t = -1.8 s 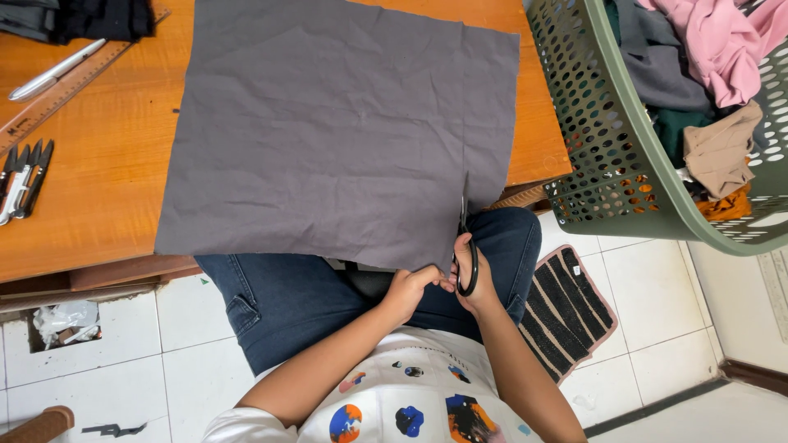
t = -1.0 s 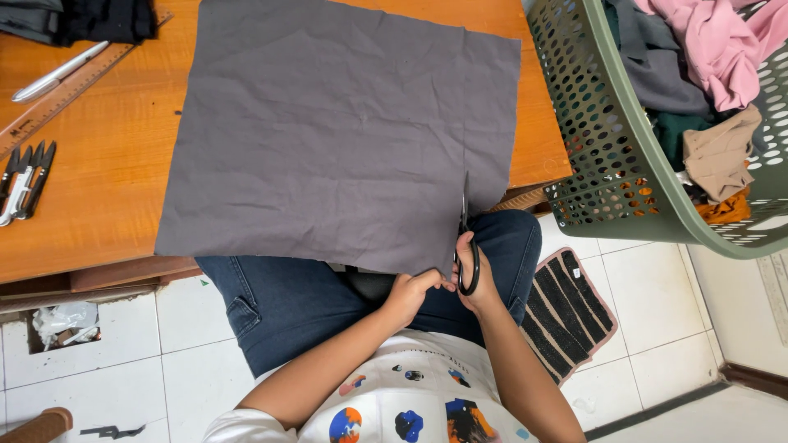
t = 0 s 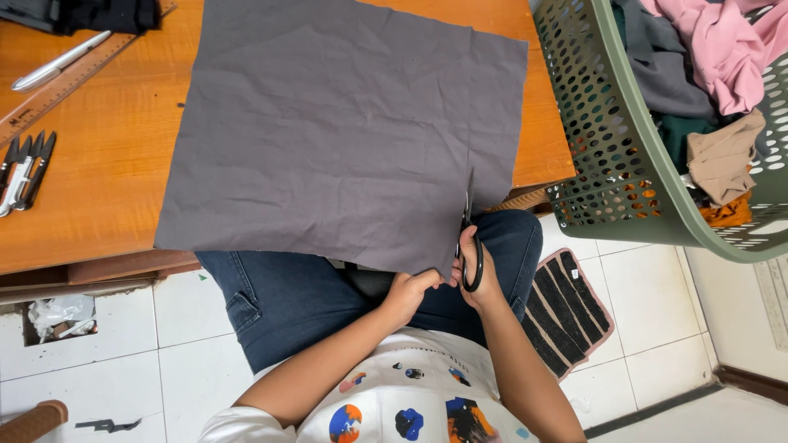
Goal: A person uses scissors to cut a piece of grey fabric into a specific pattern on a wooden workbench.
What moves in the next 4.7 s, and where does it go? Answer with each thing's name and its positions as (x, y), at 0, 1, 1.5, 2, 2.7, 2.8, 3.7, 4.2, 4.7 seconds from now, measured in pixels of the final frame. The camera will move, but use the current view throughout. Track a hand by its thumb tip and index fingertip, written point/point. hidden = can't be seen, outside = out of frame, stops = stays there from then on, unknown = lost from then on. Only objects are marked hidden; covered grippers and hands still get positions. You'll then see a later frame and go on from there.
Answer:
black-handled scissors: (469, 229) (468, 229) (468, 225) (469, 224) (469, 221) (469, 221) (469, 215) stops
left hand: (442, 280)/(436, 283) (440, 283)/(435, 280) (444, 282)/(441, 282) (443, 283)/(439, 285) (442, 289)/(437, 289) (441, 289)/(434, 287) (442, 291)/(432, 293) stops
right hand: (468, 223)/(454, 250) (466, 222)/(452, 249) (468, 218)/(456, 247) (472, 218)/(459, 245) (469, 215)/(456, 244) (469, 214)/(456, 245) (471, 209)/(456, 238) stops

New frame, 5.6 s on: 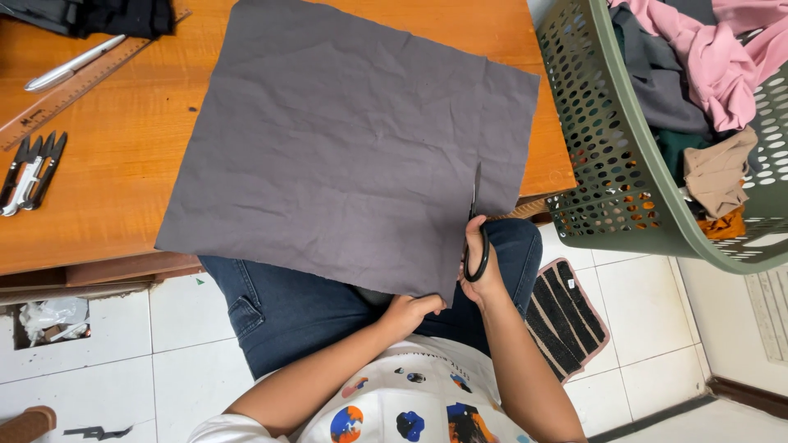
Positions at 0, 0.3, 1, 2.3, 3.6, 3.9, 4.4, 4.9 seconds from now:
left hand: (444, 307)/(435, 309) (444, 307)/(432, 308) (445, 311)/(431, 312) (446, 313)/(435, 317) (443, 321)/(436, 326) (443, 323)/(436, 328) (443, 323)/(444, 327) (442, 328)/(443, 328)
right hand: (479, 214)/(461, 246) (478, 210)/(460, 243) (477, 211)/(457, 233) (486, 186)/(461, 230) (489, 196)/(469, 239) (486, 184)/(470, 223) (493, 200)/(461, 214) (494, 202)/(463, 219)

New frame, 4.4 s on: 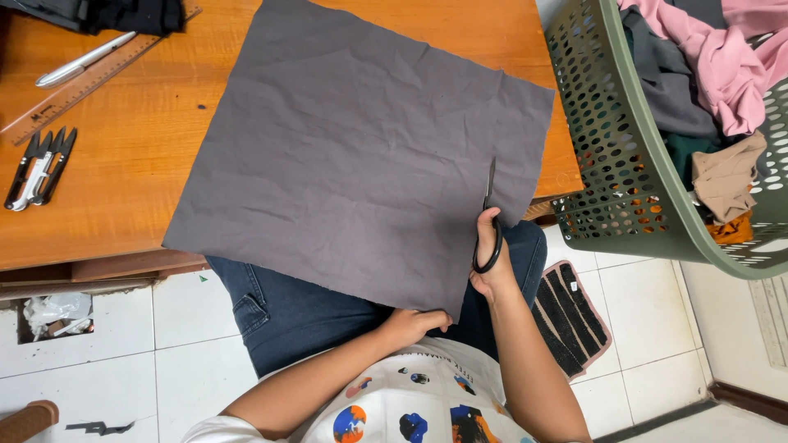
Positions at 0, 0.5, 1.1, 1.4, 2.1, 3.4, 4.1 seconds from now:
grey fabric piece: (366, 159) (365, 158) (362, 153) (372, 111) (365, 132) (358, 128) (357, 129)
black-handled scissors: (486, 212) (487, 210) (492, 213) (480, 206) (476, 231) (471, 219) (469, 221)
left hand: (448, 322)/(448, 327) (446, 327)/(448, 327) (438, 309)/(439, 315) (454, 267)/(454, 270) (439, 191)/(416, 144) (456, 159)/(450, 119) (454, 158)/(448, 119)
right hand: (500, 199)/(467, 213) (501, 201)/(469, 218) (470, 219)/(472, 225) (468, 219)/(462, 216) (474, 234)/(458, 251) (468, 224)/(454, 219) (465, 225)/(452, 222)

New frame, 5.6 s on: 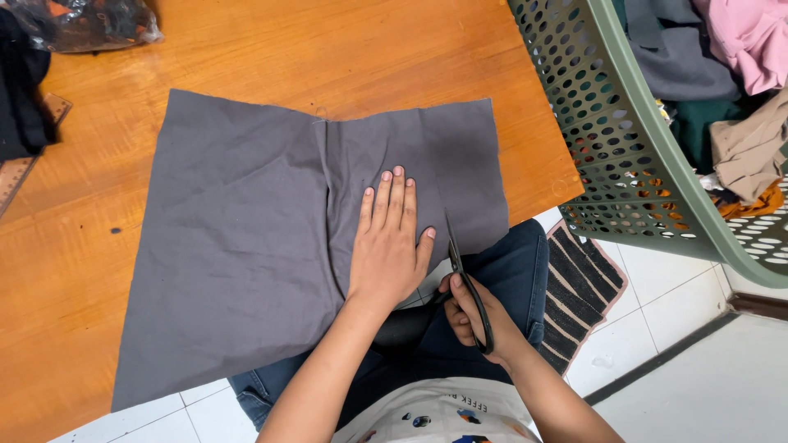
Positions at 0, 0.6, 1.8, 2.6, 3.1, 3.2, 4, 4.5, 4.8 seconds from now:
grey fabric piece: (310, 229) (311, 230) (310, 232) (309, 234) (309, 258) stops
left hand: (433, 230)/(411, 183) (433, 232)/(410, 183) (433, 233)/(410, 184) (436, 238)/(411, 186) (429, 254)/(413, 205) (429, 238)/(415, 189) (421, 227)/(386, 180) stops
right hand: (449, 267)/(451, 308) (453, 268)/(437, 288) (455, 250)/(436, 275) (452, 254)/(435, 280) (461, 281)/(445, 307) (460, 279)/(445, 305) (453, 262)/(435, 286) stops

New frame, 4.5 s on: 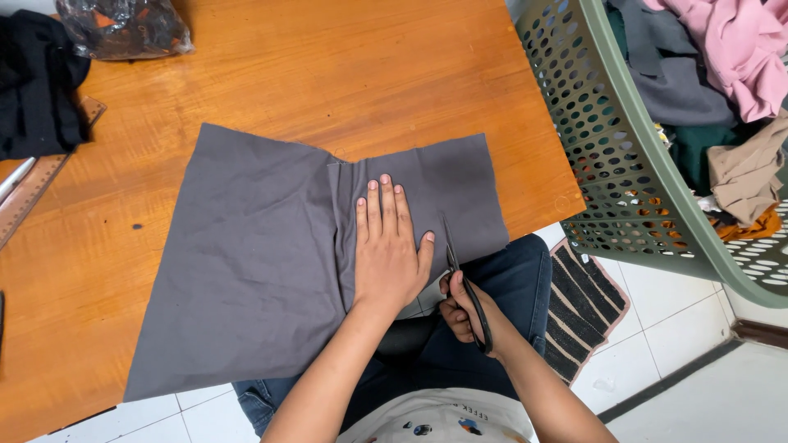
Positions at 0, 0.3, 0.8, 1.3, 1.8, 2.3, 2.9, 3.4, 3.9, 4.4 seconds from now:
right hand: (456, 267)/(438, 292) (455, 267)/(438, 293) (452, 268)/(436, 296) (433, 304)/(433, 281) (465, 315)/(452, 283) (464, 286)/(445, 276) (459, 281)/(452, 288) (459, 280)/(455, 294) stops

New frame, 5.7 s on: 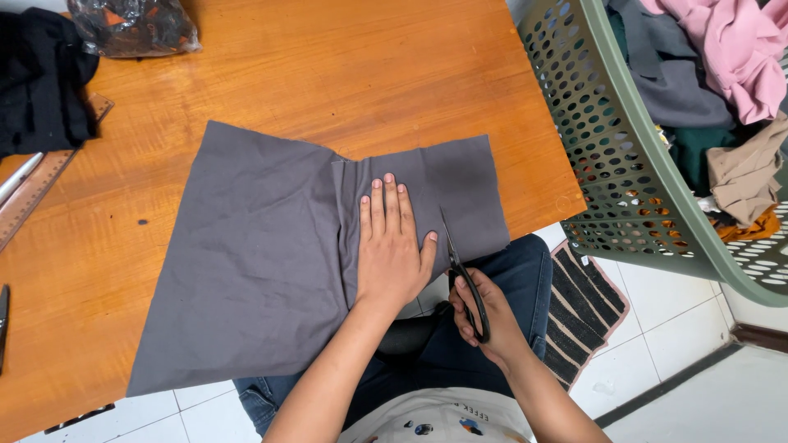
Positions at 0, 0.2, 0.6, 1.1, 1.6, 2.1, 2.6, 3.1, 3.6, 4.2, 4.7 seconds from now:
grey fabric piece: (319, 255) (319, 255) (319, 253) (319, 256) (320, 272) stops
black-handled scissors: (458, 271) (458, 271) (458, 271) (460, 276) (464, 294) (458, 284) (455, 279) stops
left hand: (433, 233)/(401, 186) (434, 233)/(401, 186) (432, 232)/(401, 185) (434, 234)/(403, 187) (434, 263)/(402, 212) (426, 238)/(399, 192) (424, 237)/(392, 191) (423, 238)/(392, 191) unknown
right hand: (456, 277)/(453, 289) (457, 276)/(451, 287) (456, 276)/(454, 290) (453, 285)/(443, 282) (465, 295)/(439, 292) (457, 286)/(437, 284) (456, 278)/(436, 281) (454, 280)/(435, 284) (453, 279)/(436, 286) stops

